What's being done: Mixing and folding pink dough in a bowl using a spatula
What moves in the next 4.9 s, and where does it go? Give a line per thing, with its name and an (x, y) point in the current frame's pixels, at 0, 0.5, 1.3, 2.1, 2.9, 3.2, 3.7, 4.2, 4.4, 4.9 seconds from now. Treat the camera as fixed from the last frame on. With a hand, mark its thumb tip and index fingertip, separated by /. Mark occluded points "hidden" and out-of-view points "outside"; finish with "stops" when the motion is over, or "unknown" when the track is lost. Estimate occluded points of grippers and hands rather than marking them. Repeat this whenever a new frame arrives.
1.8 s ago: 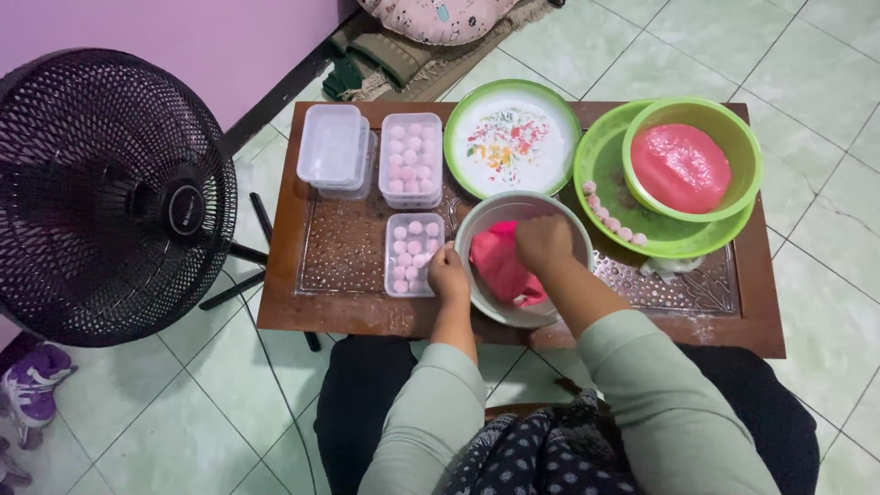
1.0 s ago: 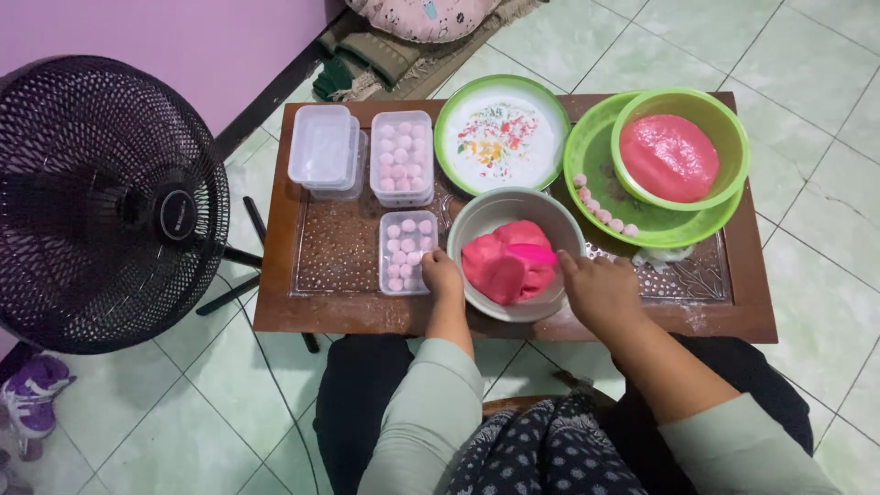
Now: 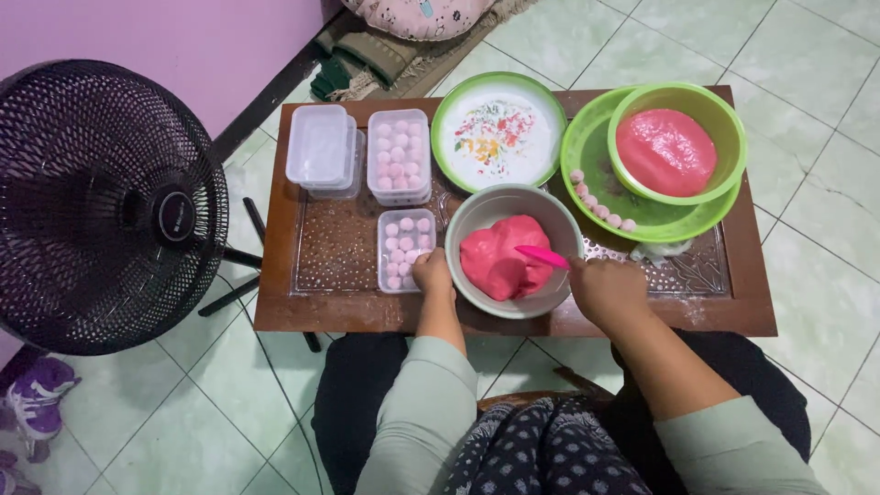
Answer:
pink plastic spatula: (545, 256) (546, 256) (544, 253) (529, 266) (511, 290) (496, 268) (542, 230) (541, 240) (537, 257) (561, 251)
lump of pink dough: (505, 257) (505, 257) (505, 257) (503, 257) (503, 259) (507, 244) (516, 241) (512, 245) (511, 248) (515, 252)
left hand: (443, 252)/(444, 254) (423, 250)/(429, 254) (433, 241)/(439, 253) (420, 243)/(425, 247) (431, 250)/(448, 250) (432, 256)/(445, 260) (430, 254)/(452, 259) (432, 252)/(447, 257) stops
right hand: (576, 277)/(579, 272) (579, 274)/(581, 271) (574, 276)/(579, 272) (551, 288)/(551, 286) (510, 301)/(518, 308) (511, 272)/(520, 283) (561, 246)/(567, 251) (570, 260)/(566, 256) (567, 274)/(566, 277) (590, 262)/(602, 268)

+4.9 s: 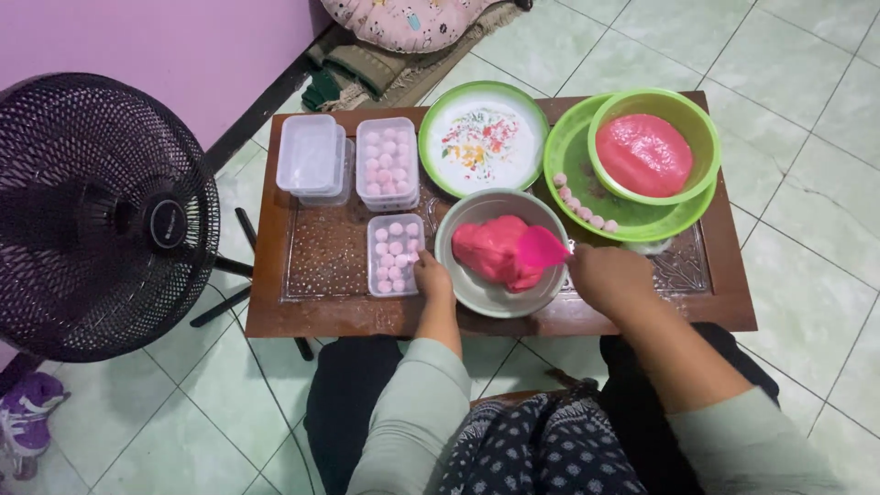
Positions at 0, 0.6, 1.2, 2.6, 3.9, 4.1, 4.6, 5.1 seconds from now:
pink plastic spatula: (543, 249) (496, 287) (513, 216) (537, 253) (511, 261) stops
lump of pink dough: (499, 250) (495, 255) (492, 253) (496, 266) (480, 244) stops
left hand: (421, 252)/(433, 260) (429, 249)/(427, 256) (434, 243)/(435, 240) (439, 244)/(437, 239) (443, 242)/(445, 240) (443, 242)/(443, 238) (452, 241)/(453, 238) (439, 241)/(436, 238)
right hand: (571, 258)/(583, 264) (521, 298)/(523, 302) (539, 222)/(537, 234) (555, 238)/(561, 245) (520, 257)/(514, 265) (514, 271)/(518, 270) (518, 259)/(509, 263) (522, 258)/(513, 261)

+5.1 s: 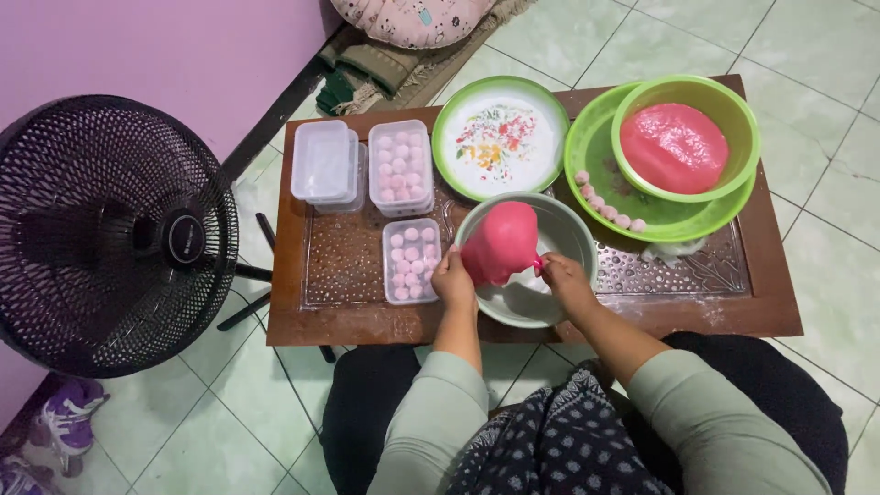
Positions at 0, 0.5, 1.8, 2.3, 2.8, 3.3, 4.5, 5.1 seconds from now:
pink plastic spatula: (538, 263) (565, 255) (531, 279) (490, 249) (531, 267) (541, 267) (506, 263) (543, 235)
lump of pink dough: (502, 242) (538, 229) (507, 266) (503, 269) (511, 270) (507, 266) (506, 245) (511, 247)
left hand: (457, 247)/(454, 243) (446, 249)/(444, 249) (450, 255)/(448, 251) (451, 253)/(448, 251) (450, 254)/(449, 252) stops
right hand: (544, 264)/(535, 267) (574, 257)/(562, 263) (559, 280)/(544, 267) (517, 250)/(508, 237) (565, 265)/(560, 264) (573, 279)/(568, 278) (528, 282)/(528, 282) (566, 252)/(568, 265)

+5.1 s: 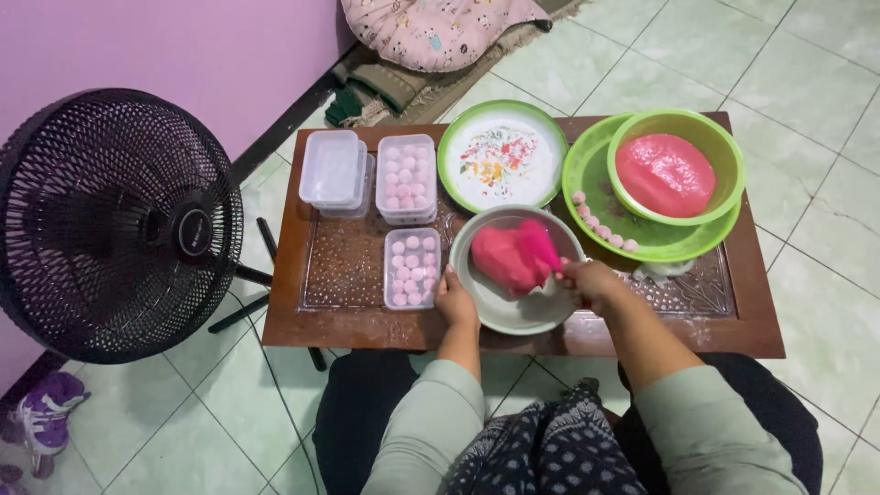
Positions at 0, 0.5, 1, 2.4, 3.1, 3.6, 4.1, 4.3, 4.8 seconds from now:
pink plastic spatula: (540, 246) (553, 280) (511, 261) (542, 264) (525, 260) (510, 246) (531, 249) (538, 272) (531, 290)
lump of pink dough: (510, 257) (520, 270) (512, 272) (509, 270) (500, 274) stops
left hand: (451, 267)/(450, 267) (451, 269)/(450, 270) (449, 259)/(448, 254) (450, 268)/(436, 266) (478, 299)/(456, 298) (478, 301)/(454, 292) (475, 292)/(453, 297) (474, 292)/(452, 297) (483, 303)/(460, 298)
right hand: (562, 264)/(564, 276) (583, 293)/(582, 296) (544, 270)/(544, 272) (578, 293)/(581, 289) (559, 272)/(560, 282) (534, 248)/(539, 256) (566, 249)/(570, 265) (573, 283)/(573, 278) (559, 293)/(558, 295)

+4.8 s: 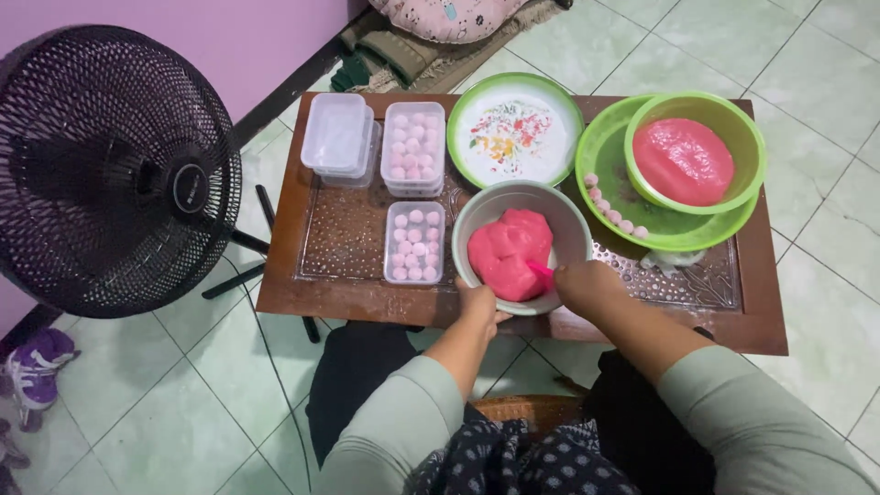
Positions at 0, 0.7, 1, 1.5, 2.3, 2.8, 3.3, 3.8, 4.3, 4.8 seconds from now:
pink plastic spatula: (542, 272) (513, 278) (524, 239) (538, 221) (558, 207) (562, 220) (555, 218) (549, 244) (548, 261) (543, 269)
lump of pink dough: (509, 254) (508, 245) (513, 233) (516, 233) (519, 238) (519, 237) (522, 239) (522, 242) stops
right hand: (571, 277)/(570, 279) (518, 276)/(517, 290) (543, 248)/(545, 254) (564, 238)/(569, 233) (587, 220)/(591, 239) (582, 229)/(594, 241) (591, 242)/(595, 240) (587, 274)/(585, 273) (578, 286)/(578, 281) (567, 286)/(567, 290)

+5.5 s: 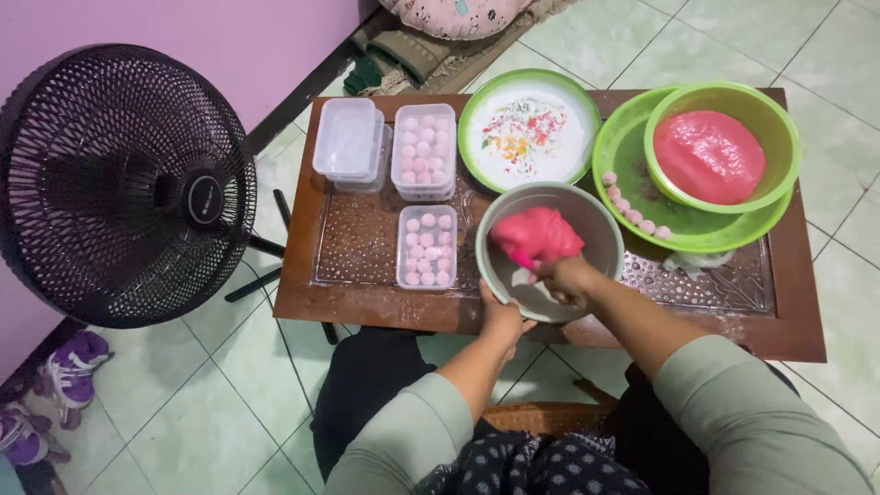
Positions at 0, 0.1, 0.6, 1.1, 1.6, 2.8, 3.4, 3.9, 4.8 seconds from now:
pink plastic spatula: (523, 257) (532, 246) (561, 222) (569, 220) (557, 265) (576, 228) (552, 249) (560, 261) (527, 285)
lump of pink dough: (536, 237) (540, 234) (550, 233) (548, 238) (534, 265) (541, 257) (528, 256) (528, 258) (519, 249)
left hand: (513, 300)/(480, 280) (511, 303)/(480, 282) (511, 301)/(478, 280) (510, 300)/(479, 279) (512, 297)/(480, 278) (488, 282)/(458, 277) (507, 301)/(470, 297) (507, 298)/(477, 279) (512, 305)/(488, 282)
right hand: (536, 265)/(540, 283) (545, 252)/(541, 268) (585, 246)/(590, 241) (604, 248)/(605, 251) (585, 289)/(592, 297) (609, 238)/(617, 243) (589, 257)/(586, 259) (594, 268)/(588, 271) (538, 289)/(537, 298)

